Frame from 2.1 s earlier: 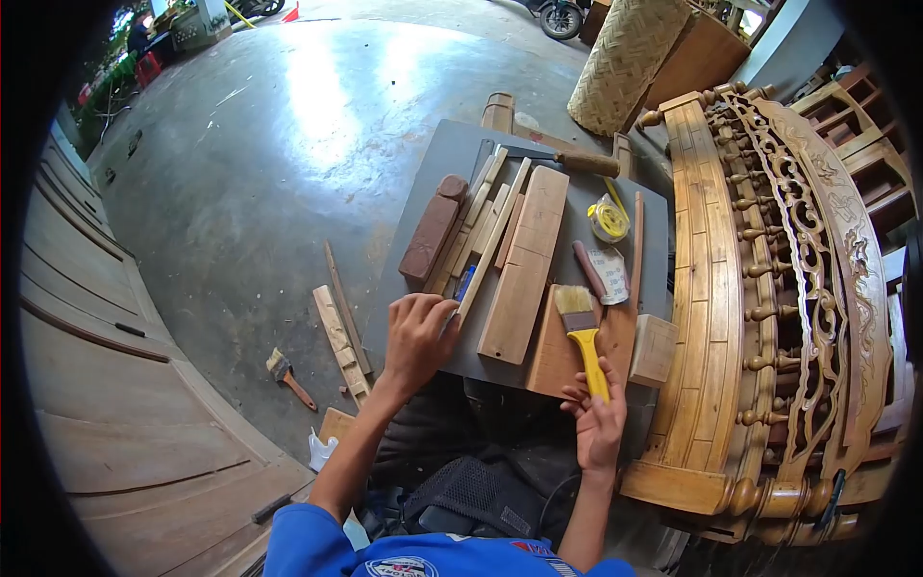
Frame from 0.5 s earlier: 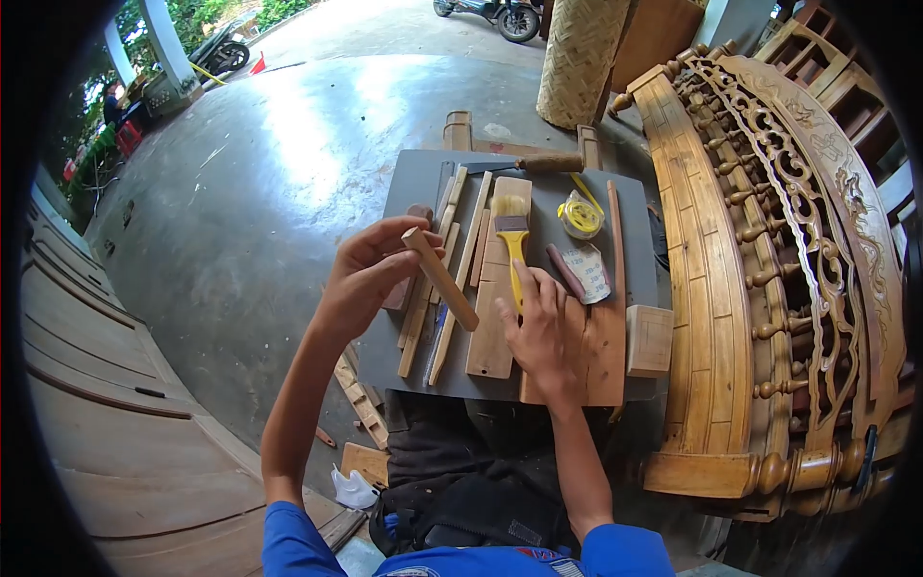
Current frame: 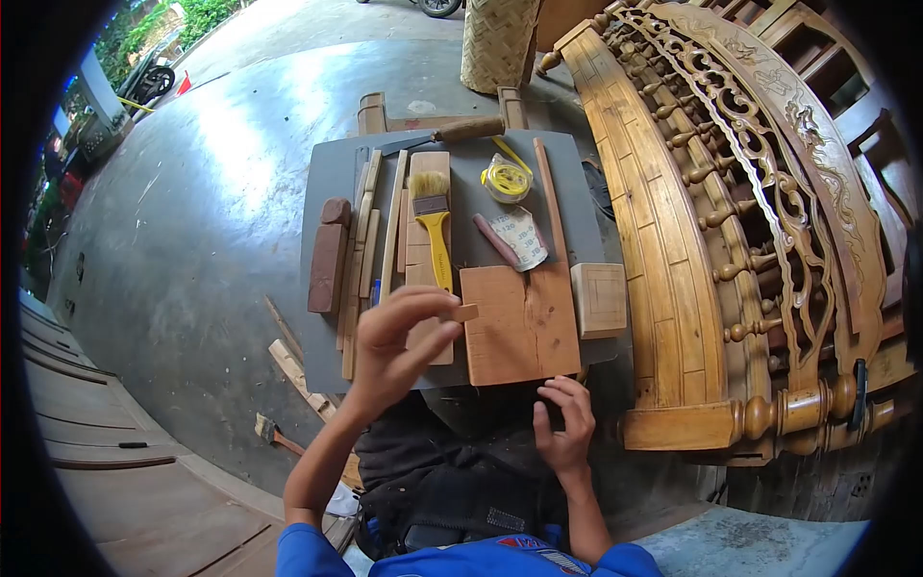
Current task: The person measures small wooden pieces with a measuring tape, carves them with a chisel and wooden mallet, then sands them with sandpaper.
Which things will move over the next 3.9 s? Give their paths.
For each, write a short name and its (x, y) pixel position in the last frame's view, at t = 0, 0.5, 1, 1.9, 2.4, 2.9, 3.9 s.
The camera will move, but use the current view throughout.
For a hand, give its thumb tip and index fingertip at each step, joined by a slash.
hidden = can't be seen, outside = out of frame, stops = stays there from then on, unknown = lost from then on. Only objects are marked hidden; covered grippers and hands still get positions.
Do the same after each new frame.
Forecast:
short square wooden stick: (460, 313) (497, 319) (519, 332) (526, 326) (525, 329) (539, 334) (518, 332)
folded reddish sandpaper: (512, 239) (527, 230) (546, 328) (529, 345) (514, 383) (514, 363) (537, 336)
left hand: (451, 326)/(452, 305) (500, 332)/(498, 303) (533, 341)/(518, 322) (546, 323)/(537, 320) (553, 326)/(537, 325) (546, 330)/(539, 331) (549, 327)/(541, 317)
right hand: (540, 401)/(544, 389) (540, 227)/(543, 208) (538, 346)/(543, 298) (508, 308)/(503, 258) (496, 346)/(496, 289) (526, 318)/(514, 245) (506, 296)/(503, 252)

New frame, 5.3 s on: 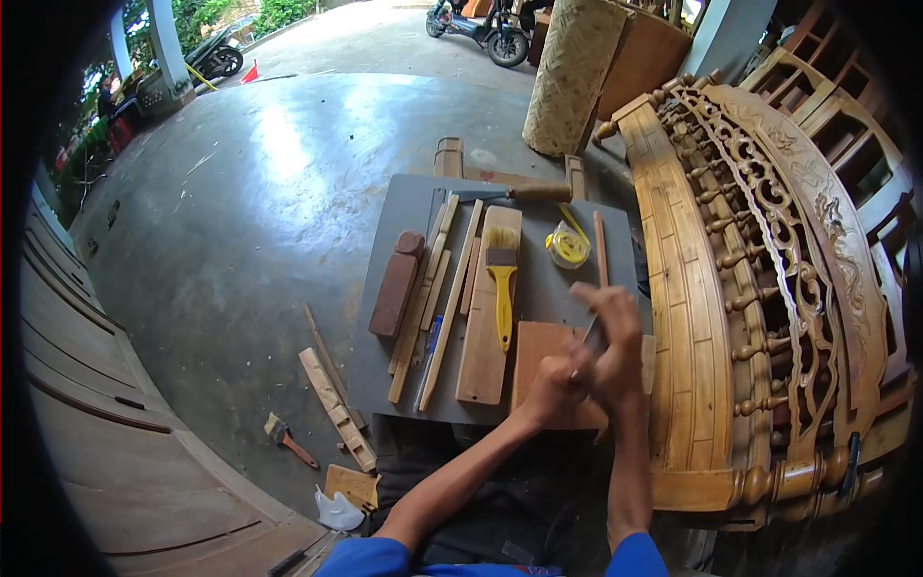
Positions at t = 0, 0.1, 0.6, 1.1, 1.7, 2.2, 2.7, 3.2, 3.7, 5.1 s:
short square wooden stick: hidden hidden hidden (575, 388) (578, 388) (580, 387) (567, 396) (551, 406) (546, 393) (532, 425)
folded reddish sandpaper: (593, 351) (557, 391) (578, 381) (629, 386) (604, 386) (638, 392) (612, 416) (589, 446) (561, 405) (544, 406)
left hand: (601, 384)/(600, 367) (601, 377)/(596, 359) (597, 383)/(595, 373) (591, 390)/(579, 386) (603, 410)/(600, 368) (593, 391)/(586, 389) (598, 422)/(602, 375) (539, 422)/(548, 407) (538, 418)/(543, 400) (532, 436)/(517, 427)
right hand: (550, 352)/(569, 302) (528, 395)/(541, 339) (559, 366)/(575, 323) (666, 336)/(606, 301) (585, 387)/(566, 307) (664, 382)/(607, 288) (582, 411)/(578, 359) (610, 425)/(555, 387) (557, 364)/(537, 327) (527, 401)/(509, 357)

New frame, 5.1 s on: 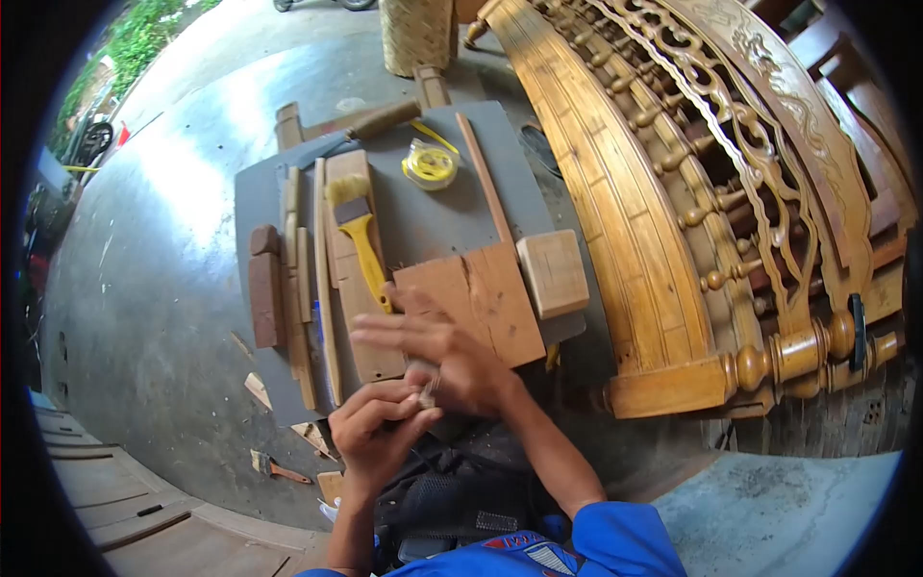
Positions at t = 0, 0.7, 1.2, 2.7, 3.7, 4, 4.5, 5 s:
short square wooden stick: (427, 400) hidden hidden (430, 349) (411, 367) stops
folded reddish sandpaper: (425, 378) (422, 406) (419, 414) (459, 374) (441, 350) (447, 351) (435, 338) (439, 361)
left hand: (433, 412)/(409, 409) (412, 402)/(399, 394) (406, 405)/(403, 387) (264, 545)/(245, 497) (396, 366)/(408, 375) (410, 358)/(411, 364) (378, 354)/(392, 351) (382, 376)/(390, 362)
right hand: (397, 382)/(365, 333) (381, 387)/(342, 347) (385, 391)/(358, 318) (445, 331)/(435, 328) (413, 325)/(386, 285) (414, 327)/(382, 294) (406, 315)/(387, 281) (413, 323)/(395, 277)

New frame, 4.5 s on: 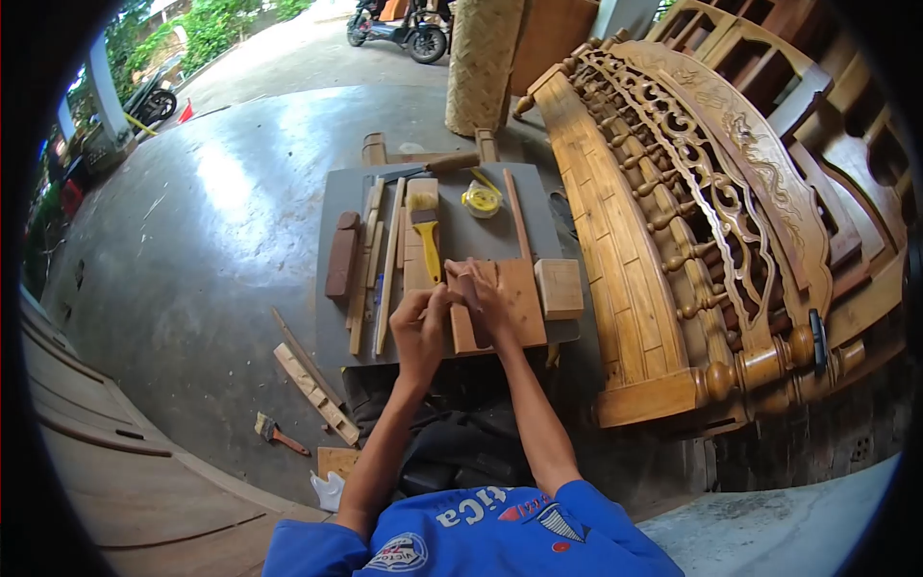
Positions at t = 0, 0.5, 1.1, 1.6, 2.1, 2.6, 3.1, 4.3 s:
short square wooden stick: (457, 306) (456, 308) (477, 310) (475, 307) (471, 306) (472, 306) (474, 306) hidden
folded reddish sandpaper: (472, 303) (471, 319) (493, 331) (489, 316) stops
left hand: (438, 291)/(445, 296) (438, 305)/(443, 301) (472, 316)/(475, 304) (467, 308)/(469, 305) (466, 312)/(468, 309) (464, 307)/(466, 302) (467, 308)/(468, 302) (473, 307)/(474, 307)
right hand: (458, 278)/(446, 261) (461, 286)/(453, 257) (488, 290)/(474, 263) (471, 296)/(465, 294) (474, 288)/(456, 271) (490, 288)/(480, 275) (488, 282)/(475, 268) (483, 281)/(456, 252)

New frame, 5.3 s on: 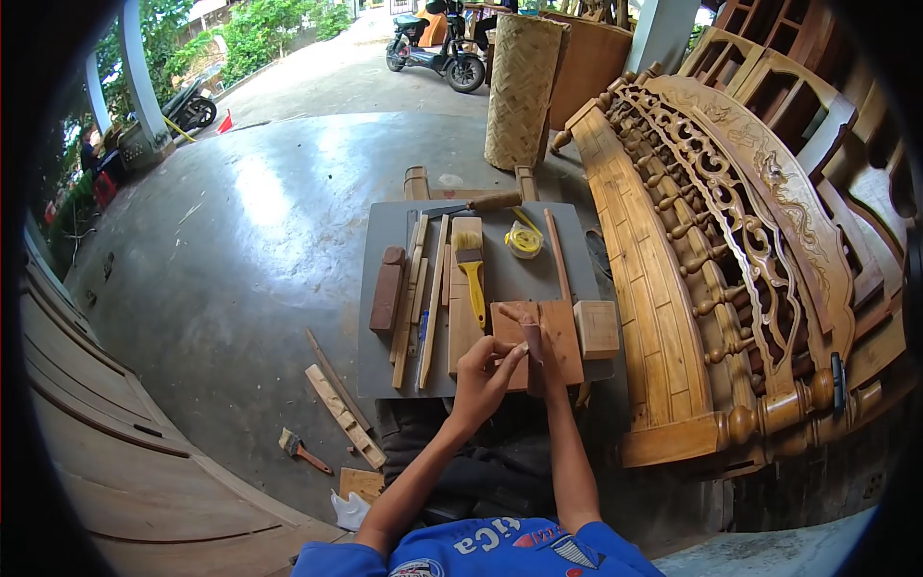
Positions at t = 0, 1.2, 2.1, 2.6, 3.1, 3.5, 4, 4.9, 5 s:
yellow-handled paintbrush: (470, 273) (470, 273) (470, 273) (470, 273) (507, 301) (538, 351) (525, 363) (535, 372) (539, 386)
short square wooden stick: (522, 349) (512, 340) (518, 340) (451, 339) (448, 347) (468, 352) (484, 362) (492, 367) (490, 367)
folded reddish sandpaper: (534, 351) (527, 366) (528, 363) (524, 290) stops
left hand: (517, 351)/(512, 354) (510, 343)/(510, 330) (516, 342)/(518, 326) (439, 324)/(455, 318) (433, 328)/(452, 324) (459, 334)/(478, 328) (476, 338)/(491, 324) (488, 346)/(505, 340) (484, 347)/(502, 339)
right hand: (530, 321)/(507, 307) (518, 323)/(508, 298) (534, 329)/(518, 313) (532, 241)/(543, 229) (543, 306)/(554, 297) (520, 348)/(522, 335) (502, 358)/(494, 341) (513, 356)/(511, 350) (514, 375)/(509, 366)

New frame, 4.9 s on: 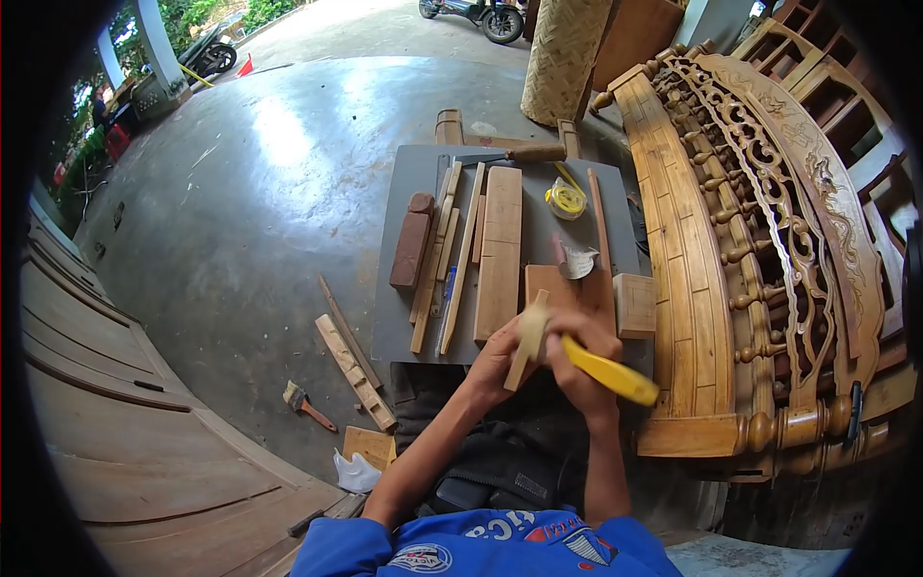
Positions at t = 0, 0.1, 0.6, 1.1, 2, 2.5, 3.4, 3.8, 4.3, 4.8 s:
yellow-handled paintbrush: (580, 356) (583, 372) (592, 324) (566, 366) (581, 364) (592, 368) (582, 361) (588, 354) (612, 347) (588, 340)
short square wooden stick: (526, 340) (524, 340) (522, 342) (510, 332) (524, 342) (538, 352) (526, 358) (531, 359) (530, 372) (453, 314)
left hand: (525, 316)/(543, 311) (520, 316)/(540, 309) (515, 314)/(535, 302) (504, 307)/(524, 300) (519, 315)/(525, 294) (533, 323)/(544, 304) (521, 321)/(542, 330) (524, 330)/(544, 329) (532, 340)/(555, 348) (444, 287)/(462, 277)
right hand: (557, 335)/(556, 327) (555, 357)/(552, 346) (575, 300)/(574, 292) (534, 349)/(537, 335) (549, 347)/(547, 342) (569, 342)/(567, 338) (569, 326)/(568, 319) (577, 319)/(574, 314) (602, 312)/(609, 304) (571, 329)/(570, 313)

